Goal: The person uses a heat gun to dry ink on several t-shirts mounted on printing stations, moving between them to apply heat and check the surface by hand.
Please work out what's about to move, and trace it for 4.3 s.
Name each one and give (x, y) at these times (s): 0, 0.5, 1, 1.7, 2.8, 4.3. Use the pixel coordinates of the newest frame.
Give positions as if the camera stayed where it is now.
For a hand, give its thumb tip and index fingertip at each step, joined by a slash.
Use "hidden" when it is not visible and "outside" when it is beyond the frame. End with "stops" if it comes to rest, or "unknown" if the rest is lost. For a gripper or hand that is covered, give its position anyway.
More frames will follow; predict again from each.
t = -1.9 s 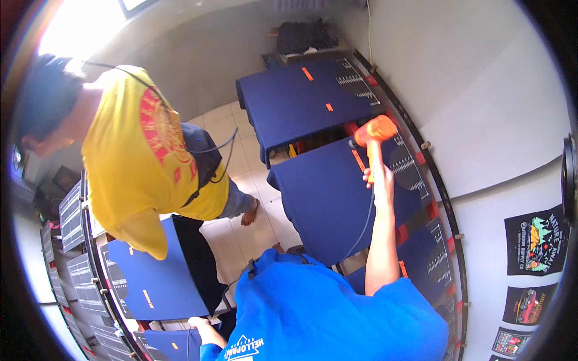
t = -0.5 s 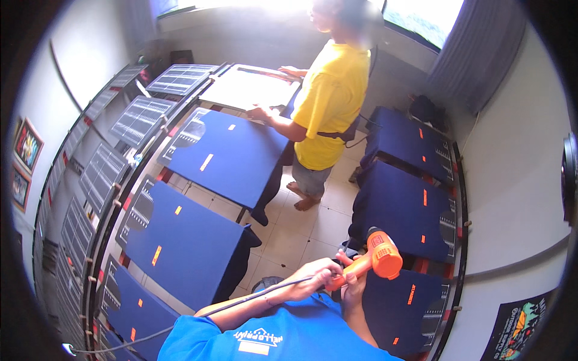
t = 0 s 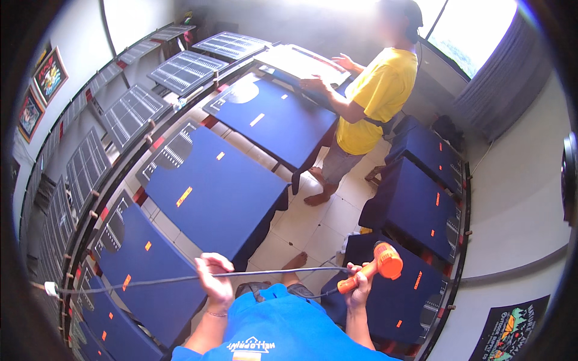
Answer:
orange heat gun: (381, 264) (393, 294) (397, 287) stops
black heat gun power cord: (244, 273) (190, 281) (189, 278) (190, 271) stops
left hand: (198, 257)/(221, 262) (211, 269)/(214, 271) (217, 267)/(213, 273) (215, 260)/(213, 266) stops
right hand: (360, 273)/(367, 263) (381, 293)/(380, 287) (391, 285)/(388, 280) stops

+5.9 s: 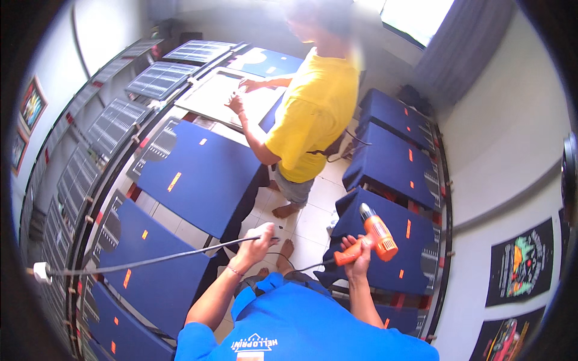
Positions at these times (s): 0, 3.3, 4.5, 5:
orange heat gun: (375, 237) hidden (399, 24) (419, 32)
black heat gun power cord: (237, 241) hidden (370, 9) hidden

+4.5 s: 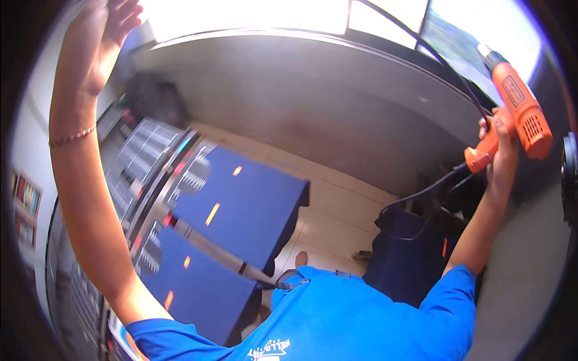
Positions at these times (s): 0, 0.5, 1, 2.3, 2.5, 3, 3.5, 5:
orange heat gun: (512, 108) (563, 182) (493, 242) (467, 238) (467, 239) (467, 239) (467, 237) (467, 243)
black heat gun power cord: (424, 45) hidden hidden (425, 145) (428, 145) stops
right hand: (500, 119)/(498, 110) (560, 184)/(554, 171) (481, 243)/(482, 244) (459, 239)/(453, 242) (458, 239)/(453, 242) (459, 239)/(454, 242) (458, 238)/(454, 242) (459, 243)/(454, 247)

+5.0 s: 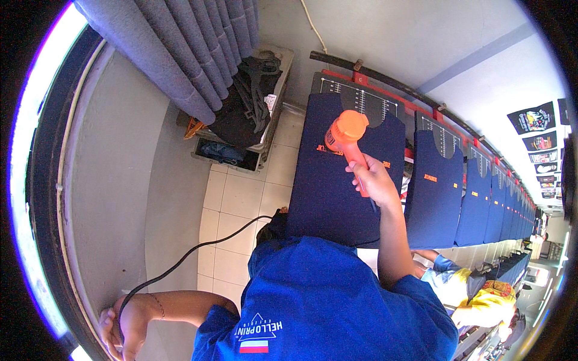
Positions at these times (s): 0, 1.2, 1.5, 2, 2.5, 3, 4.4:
orange heat gun: (347, 135) (356, 138) (357, 138) (362, 139) (367, 143) (331, 140) (453, 174)
black heat gun power cord: (192, 249) (192, 249) (193, 248) (194, 248) (202, 246) (270, 263) (391, 279)
left hand: outside/(104, 332) outside/(104, 330) outside/(104, 328) outside/(103, 327) (128, 359)/(104, 320) outside (336, 158)/(321, 147)
right hand: (352, 163)/(348, 160) (360, 165)/(357, 162) (361, 165)/(357, 162) (365, 166)/(361, 163) (369, 171)/(364, 169) (335, 172)/(332, 169) (453, 194)/(446, 193)

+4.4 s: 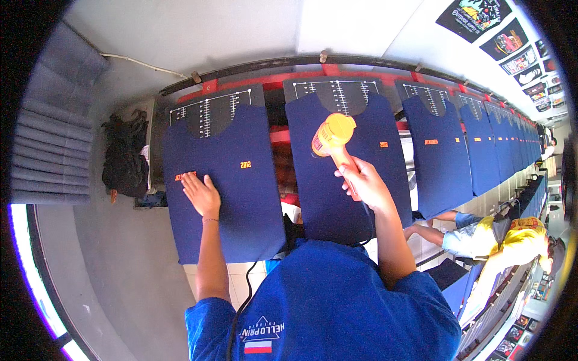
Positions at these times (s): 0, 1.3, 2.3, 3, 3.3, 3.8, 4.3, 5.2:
orange heat gun: (334, 138) (334, 140) (346, 139) (356, 139) (360, 139) (346, 137) (207, 204) outside
black heat gun power cord: (246, 300) (252, 300) (254, 300) (253, 298) (254, 298) (286, 299) (269, 345) outside
left hand: (205, 177)/(188, 173) (198, 175)/(182, 172) (262, 182)/(246, 166) (195, 175)/(180, 172) (218, 173)/(200, 167) (272, 184)/(258, 170) (205, 332)/(218, 319) outside
right hand: (341, 167)/(338, 166) (342, 171)/(338, 167) (353, 169)/(349, 161) (362, 167)/(358, 161) (366, 165)/(361, 161) (355, 158)/(351, 156) (237, 234)/(224, 217) outside

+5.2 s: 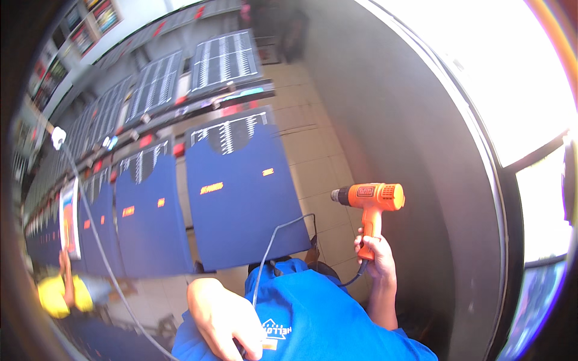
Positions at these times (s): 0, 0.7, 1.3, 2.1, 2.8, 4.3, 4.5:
orange heat gun: (371, 200) (284, 144) (199, 166) (180, 165) (182, 174) (176, 178) (178, 177)
black heat gun power cord: (257, 284) outside (180, 303) (178, 271) (165, 275) (133, 259) (132, 258)
right hand: (366, 238)/(361, 230) (315, 182)/(299, 180) (222, 209)/(223, 195) (190, 190)/(201, 193) (190, 201)/(200, 205) (184, 204)/(195, 208) (184, 204)/(195, 207)

